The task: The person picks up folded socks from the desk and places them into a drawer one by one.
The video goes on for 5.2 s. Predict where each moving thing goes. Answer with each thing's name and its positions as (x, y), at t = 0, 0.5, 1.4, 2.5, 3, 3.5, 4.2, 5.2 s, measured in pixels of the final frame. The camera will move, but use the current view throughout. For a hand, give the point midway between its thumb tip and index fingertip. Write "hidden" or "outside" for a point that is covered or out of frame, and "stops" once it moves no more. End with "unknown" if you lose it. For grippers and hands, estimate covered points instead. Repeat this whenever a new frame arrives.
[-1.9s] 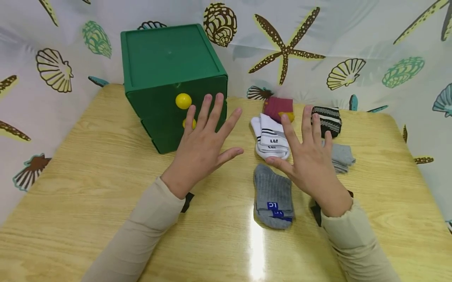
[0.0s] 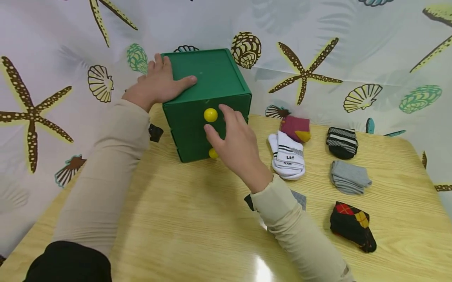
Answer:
green plastic drawer with yellow knob: (208, 111) (208, 112) (208, 114) (212, 122) (214, 127) (215, 127) (215, 127) (217, 131)
right hand: (203, 118) (197, 117) (197, 120) (200, 132) (202, 139) (203, 139) (203, 139) (204, 150)

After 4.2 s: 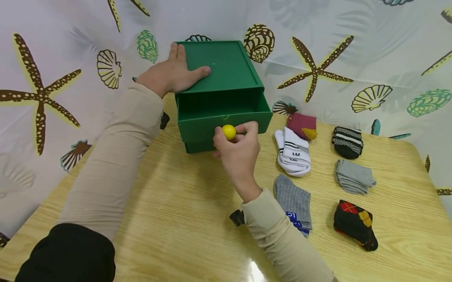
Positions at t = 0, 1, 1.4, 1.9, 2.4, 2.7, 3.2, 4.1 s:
green plastic drawer with yellow knob: (225, 120) (223, 126) (227, 128) (229, 132) (230, 134) (231, 135) (234, 132) (236, 133)
right hand: (213, 131) (214, 142) (216, 146) (218, 152) (220, 157) (221, 157) (222, 156) (322, 178)

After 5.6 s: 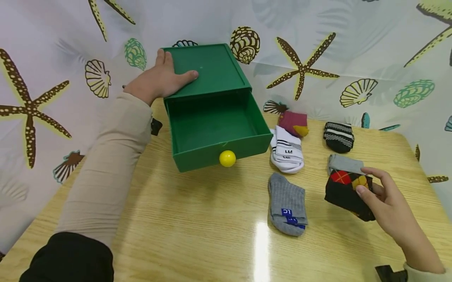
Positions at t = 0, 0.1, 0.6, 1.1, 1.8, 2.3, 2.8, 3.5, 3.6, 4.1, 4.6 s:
black argyle folded socks: (349, 193) (347, 188) (324, 140) (248, 108) (197, 133) (196, 137) stops
gray folded socks with blue labels: (287, 204) (287, 204) (287, 204) (287, 204) (287, 204) (287, 204) (287, 204) (287, 204) (287, 204) (286, 205) (296, 199)
right hand: (333, 173) (335, 166) (309, 135) (240, 107) (190, 119) (189, 127) (211, 111) (277, 173) (280, 177) (279, 183) (285, 180)

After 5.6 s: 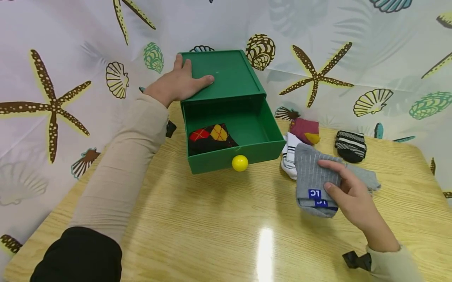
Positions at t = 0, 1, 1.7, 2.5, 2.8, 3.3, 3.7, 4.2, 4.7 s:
gray folded socks with blue labels: (318, 181) (261, 128) (244, 124) (238, 126) (239, 126) (246, 124) stops
right hand: (299, 169) (247, 114) (233, 117) (226, 119) (228, 115) (248, 149) (224, 161) (220, 156) (220, 154)

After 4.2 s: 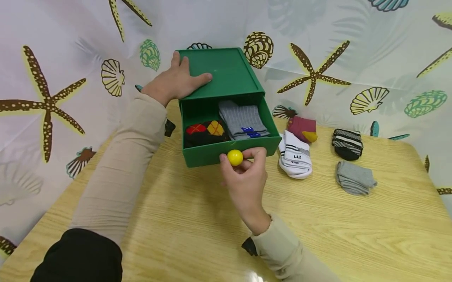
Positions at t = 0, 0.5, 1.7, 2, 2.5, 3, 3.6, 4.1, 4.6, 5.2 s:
green plastic drawer with yellow knob: (230, 146) (231, 145) (229, 129) (226, 119) (222, 112) (223, 108) stops
green plastic drawer with yellow knob: hidden hidden hidden (208, 134) (208, 134) (208, 134) (208, 134) (220, 129) stops
right hand: (219, 154) (219, 152) (216, 137) (213, 128) (211, 117) (210, 113) (211, 116) (210, 133) stops

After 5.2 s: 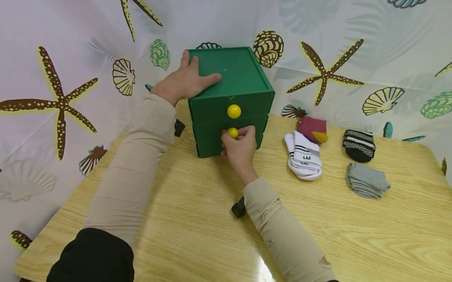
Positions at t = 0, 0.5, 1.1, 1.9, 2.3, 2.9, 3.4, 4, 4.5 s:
green plastic drawer with yellow knob: (230, 129) (232, 134) (234, 140) (237, 150) (238, 153) stops
right hand: (218, 133) (219, 139) (222, 149) (226, 167) (227, 174) (228, 178) (240, 188) (294, 146) (278, 148)

